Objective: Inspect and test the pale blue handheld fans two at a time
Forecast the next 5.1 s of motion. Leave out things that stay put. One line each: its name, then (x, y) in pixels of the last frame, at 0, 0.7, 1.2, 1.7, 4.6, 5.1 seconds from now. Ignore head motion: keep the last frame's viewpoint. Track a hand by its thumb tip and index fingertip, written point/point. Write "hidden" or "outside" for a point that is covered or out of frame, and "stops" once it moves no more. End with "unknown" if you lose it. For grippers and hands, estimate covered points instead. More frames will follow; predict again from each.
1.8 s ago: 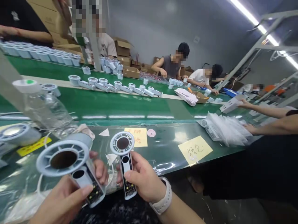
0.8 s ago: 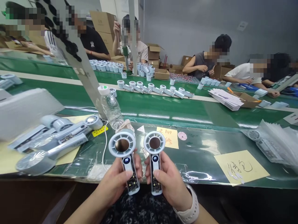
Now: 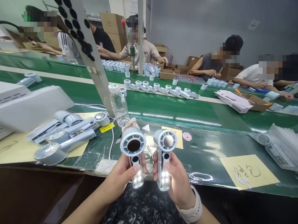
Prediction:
pale blue handheld fan: (135, 157) (140, 160) (143, 159) (138, 161) (113, 164) (121, 154)
pale blue handheld fan: (165, 157) (163, 163) (162, 161) (166, 164) (205, 157) (221, 172)
left hand: (141, 163)/(144, 160) (133, 161)/(138, 150) (143, 161)/(146, 147) (136, 151)/(146, 163) (129, 158)/(118, 148) unknown
right hand: (163, 160)/(157, 157) (172, 151)/(154, 155) (167, 150)/(157, 159) (170, 150)/(160, 157) (186, 158)/(187, 157) (197, 170)/(181, 165)

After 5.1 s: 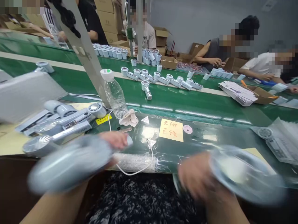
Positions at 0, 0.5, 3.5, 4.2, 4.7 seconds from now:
pale blue handheld fan: (118, 149) (124, 141) hidden hidden hidden
pale blue handheld fan: (233, 177) (178, 147) hidden hidden hidden
pale blue handheld fan: hidden hidden (80, 151) (107, 143) (79, 145)
pale blue handheld fan: (147, 90) (147, 90) (164, 108) (129, 139) (103, 132)
white charging cable: (130, 174) (130, 174) (130, 174) (125, 175) (122, 193)
right hand: (203, 173)/(185, 164) (167, 149)/(168, 147) (167, 114)/(167, 113) (142, 178)/(131, 165) (127, 167)/(125, 168)

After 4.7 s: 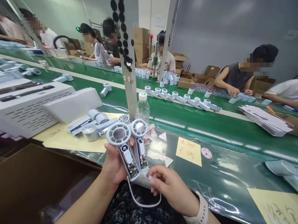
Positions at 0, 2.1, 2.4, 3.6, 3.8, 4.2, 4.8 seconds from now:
pale blue handheld fan: (124, 149) hidden hidden (151, 156) (152, 160) (154, 161) (148, 154)
pale blue handheld fan: (141, 142) (189, 160) (192, 163) (186, 168) stops
white charging cable: (142, 205) (145, 151) stops
right hand: (149, 178)/(147, 178) (185, 175)/(180, 160) (189, 180)/(184, 160) (185, 173)/(177, 167) (186, 174)/(177, 166) (188, 170)/(178, 169) (186, 168)/(178, 167)

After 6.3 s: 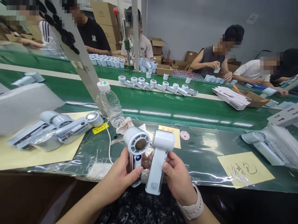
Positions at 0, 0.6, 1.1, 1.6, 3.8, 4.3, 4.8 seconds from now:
pale blue handheld fan: (136, 154) (136, 166) (133, 163) (142, 165) hidden hidden (90, 175)
pale blue handheld fan: (159, 158) (161, 163) (163, 168) (165, 163) hidden (223, 198) (210, 171)
left hand: (143, 165)/(142, 152) (133, 170)/(142, 155) (133, 163)/(141, 155) (140, 176)/(147, 152) unknown
right hand: (162, 163)/(155, 149) (165, 158)/(157, 159) (170, 155)/(158, 161) (172, 152)/(164, 148) unknown

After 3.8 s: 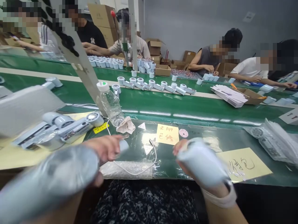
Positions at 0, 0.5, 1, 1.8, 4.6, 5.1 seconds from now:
pale blue handheld fan: hidden hidden (92, 171) (149, 168) hidden hidden
pale blue handheld fan: hidden (218, 189) (206, 165) (160, 166) hidden hidden
pale blue handheld fan: (84, 124) (84, 124) (84, 124) (84, 124) (79, 132) (68, 145)
pale blue handheld fan: (116, 90) (116, 90) (116, 90) (116, 90) (121, 91) (119, 99)

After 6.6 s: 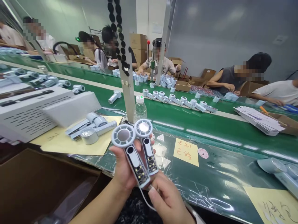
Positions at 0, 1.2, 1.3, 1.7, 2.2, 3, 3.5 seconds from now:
pale blue handheld fan: (131, 152) (144, 156) (144, 161) (153, 157) (151, 157) (157, 160) (157, 160)
pale blue handheld fan: (147, 144) (179, 167) (181, 168) (176, 164) (177, 165) (175, 170) (178, 167)
white charging cable: (147, 202) (150, 194) (150, 194) hidden hidden hidden hidden
left hand: (113, 147)/(139, 151) (140, 157)/(151, 157) (148, 172)/(152, 160) (157, 170)/(159, 153) (159, 167)/(160, 153) (165, 168)/(166, 167) (161, 165)/(163, 159)

